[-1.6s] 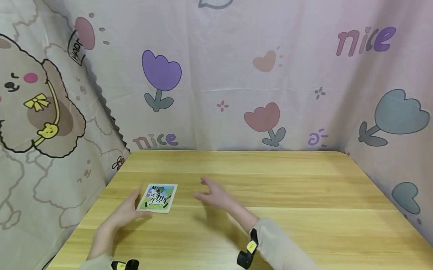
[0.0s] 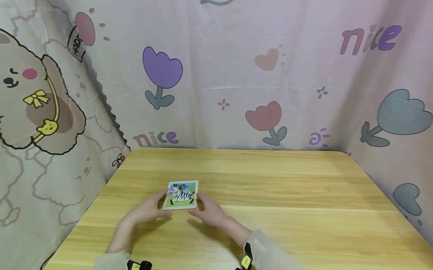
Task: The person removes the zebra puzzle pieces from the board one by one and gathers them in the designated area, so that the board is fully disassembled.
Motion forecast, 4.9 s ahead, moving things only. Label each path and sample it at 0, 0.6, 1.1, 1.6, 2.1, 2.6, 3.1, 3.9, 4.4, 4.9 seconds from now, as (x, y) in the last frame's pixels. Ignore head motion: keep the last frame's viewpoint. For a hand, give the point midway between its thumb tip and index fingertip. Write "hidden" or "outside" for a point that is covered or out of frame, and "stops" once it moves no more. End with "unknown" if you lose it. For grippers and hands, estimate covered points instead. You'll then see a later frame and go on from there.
wooden zebra puzzle board: (181, 195) (208, 196) (232, 200) (240, 206) stops
blue zebra-ear puzzle piece: hidden hidden hidden (230, 197) (230, 197) (230, 197) (230, 197) (231, 196) (237, 192) (268, 186)
left hand: (165, 203) (192, 207) (215, 214) (222, 221) (221, 221) unknown
right hand: (186, 204) (216, 205) (243, 211) (253, 219) (253, 205) (230, 195) (225, 199) (225, 199) (234, 192) (266, 184)

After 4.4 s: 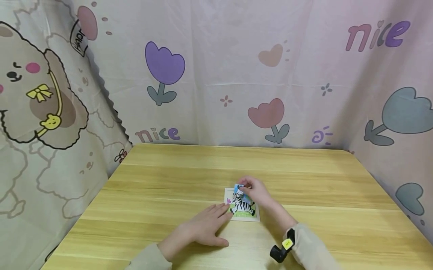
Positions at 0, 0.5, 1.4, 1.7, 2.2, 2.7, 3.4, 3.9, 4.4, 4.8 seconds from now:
blue zebra-ear puzzle piece: (238, 189) (270, 184) (264, 184) stops
right hand: (236, 189) (267, 182) (262, 182) (263, 183) (256, 179) (234, 193) (231, 197) (230, 198) (231, 196) (232, 194)

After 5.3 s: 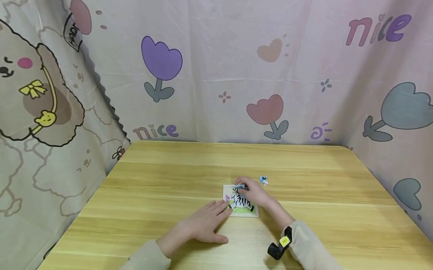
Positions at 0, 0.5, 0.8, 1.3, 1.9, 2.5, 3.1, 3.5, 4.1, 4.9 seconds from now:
zebra-mane and sky puzzle piece: (240, 187) (256, 186) (271, 184) (281, 181) (276, 180) stops
right hand: (232, 189) (249, 186) (265, 184) (278, 181) (274, 180) (274, 180) (272, 179) (259, 184) (246, 194) (245, 194)

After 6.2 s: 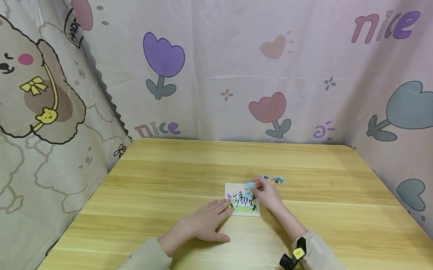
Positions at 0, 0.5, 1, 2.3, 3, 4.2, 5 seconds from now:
sky and tree puzzle piece: (250, 187) (269, 184) (290, 183) stops
right hand: (249, 188) (269, 185) (289, 183) (291, 181) (286, 177) (229, 199) (231, 202)

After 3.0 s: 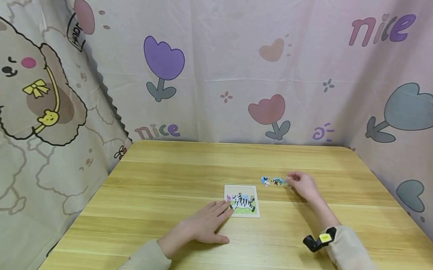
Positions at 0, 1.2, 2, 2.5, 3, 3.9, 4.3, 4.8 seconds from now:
pink zebra-nose puzzle piece: (231, 199) (231, 199) (231, 198) (231, 198) (231, 198) (261, 188) (269, 192) (266, 192)
right hand: (285, 179) (229, 201) (230, 203) (230, 201) (230, 201) (258, 191) (267, 192) (265, 192)

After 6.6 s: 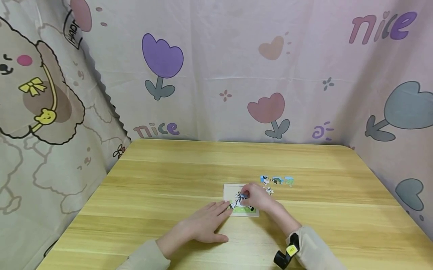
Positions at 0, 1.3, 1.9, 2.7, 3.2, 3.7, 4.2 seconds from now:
zebra-stripe puzzle piece: (241, 198) (240, 197) (242, 197) (279, 191) (283, 192) (281, 192) (280, 192)
right hand: (237, 202) (238, 202) (239, 198) (277, 191) (281, 191) (279, 192) (277, 191)

